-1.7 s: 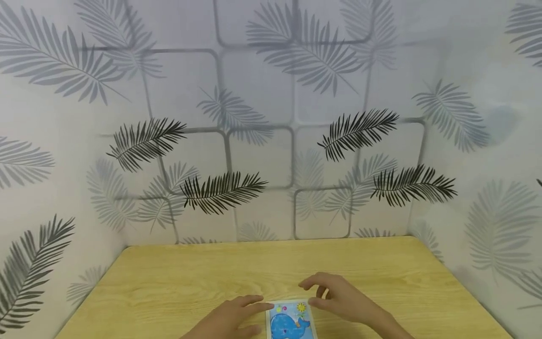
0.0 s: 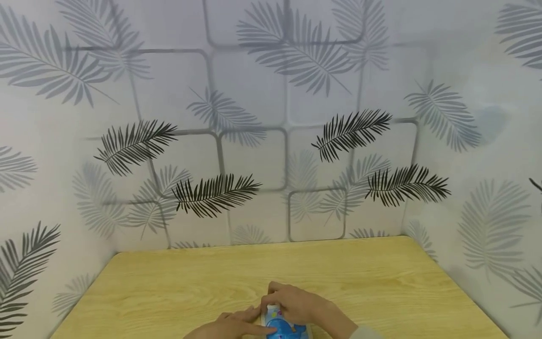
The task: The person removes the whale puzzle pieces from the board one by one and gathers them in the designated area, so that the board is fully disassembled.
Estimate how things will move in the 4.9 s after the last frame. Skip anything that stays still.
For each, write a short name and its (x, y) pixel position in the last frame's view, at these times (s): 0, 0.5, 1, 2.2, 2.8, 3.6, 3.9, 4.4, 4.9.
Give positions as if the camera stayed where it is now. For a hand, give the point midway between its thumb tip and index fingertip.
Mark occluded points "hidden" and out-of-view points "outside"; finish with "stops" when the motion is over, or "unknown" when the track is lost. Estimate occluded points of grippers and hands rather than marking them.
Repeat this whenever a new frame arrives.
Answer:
light blue corner puzzle piece: (273, 311) (273, 312) (271, 313) (272, 313) (274, 314) (319, 299) (326, 311) stops
right hand: (272, 299) (275, 298) (275, 304) (274, 301) (277, 301) (317, 288) (322, 298) (311, 289) (286, 299)

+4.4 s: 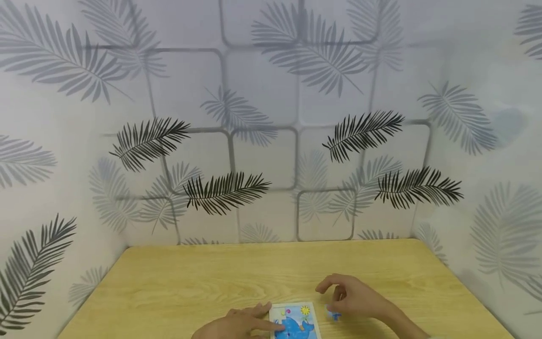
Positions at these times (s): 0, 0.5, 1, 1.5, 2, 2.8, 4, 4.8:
puzzle piece with pink spot: (292, 312) (292, 312) (291, 310) (291, 310) (292, 312) (293, 308) (352, 304) hidden
right hand: (320, 289) (295, 298) (288, 303) (288, 302) (290, 305) (291, 299) (347, 294) (332, 291)

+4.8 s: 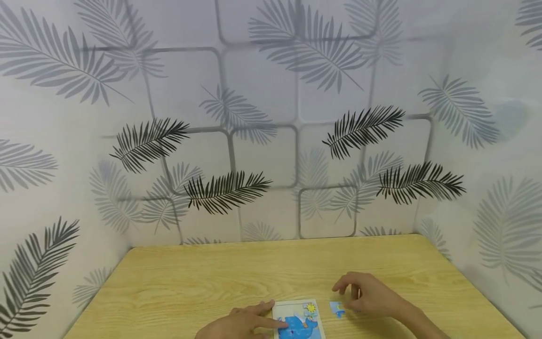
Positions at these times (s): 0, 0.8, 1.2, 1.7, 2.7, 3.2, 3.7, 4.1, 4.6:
puzzle piece with yellow sun: (310, 309) (310, 309) (310, 309) (325, 303) (374, 299) (381, 306) stops
right hand: (335, 288) (306, 298) (306, 299) (322, 291) (366, 286) (372, 294) (371, 295) (351, 287) (309, 295)

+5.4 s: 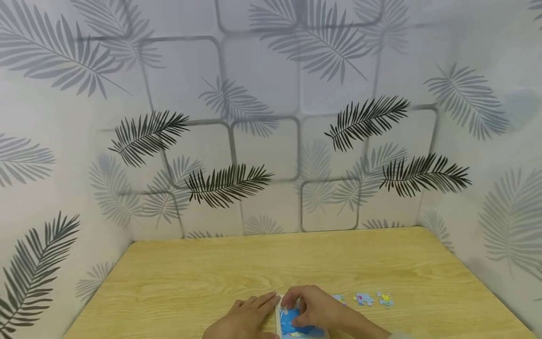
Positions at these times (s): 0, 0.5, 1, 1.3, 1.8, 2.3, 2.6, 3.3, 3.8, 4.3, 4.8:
blue whale head puzzle piece: (286, 317) (288, 316) (288, 317) (288, 314) (320, 299) (345, 318) (346, 322) stops
right hand: (287, 305) (287, 303) (287, 306) (287, 302) (316, 288) (340, 305) (341, 311) (333, 301) (307, 299) (297, 304) (298, 305)

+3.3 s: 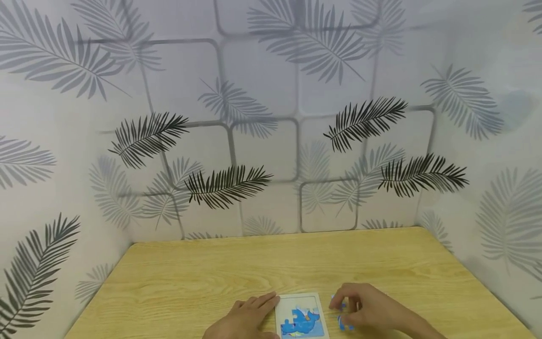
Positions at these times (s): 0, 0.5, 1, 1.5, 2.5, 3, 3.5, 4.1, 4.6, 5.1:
blue whale body puzzle piece: (299, 315) (299, 315) (299, 316) (299, 314) (305, 308) (348, 304) (369, 316) (371, 323) stops
right hand: (332, 301) (306, 299) (297, 305) (297, 306) (303, 296) (346, 293) (365, 303) (351, 298) (316, 297) (308, 306)

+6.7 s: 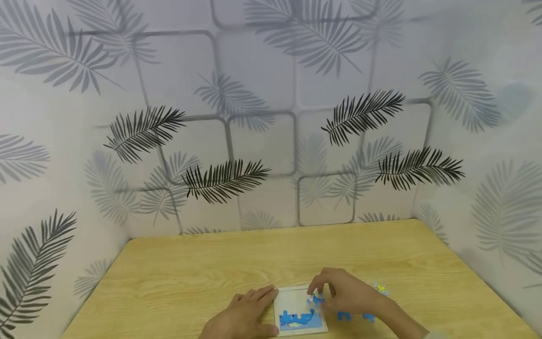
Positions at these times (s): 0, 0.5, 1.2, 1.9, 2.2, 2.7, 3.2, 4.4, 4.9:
whale tail puzzle piece: (316, 300) (368, 292) (389, 307) (390, 311) (390, 311) (390, 311) (390, 311) hidden hidden
whale chin corner puzzle piece: (286, 320) (286, 320) (286, 320) (286, 320) (286, 320) (286, 320) (286, 319) (314, 297) (345, 318)
right hand: (312, 291) (358, 283) (382, 296) (356, 287) (328, 287) (291, 298) (284, 311) (310, 288) (340, 308)

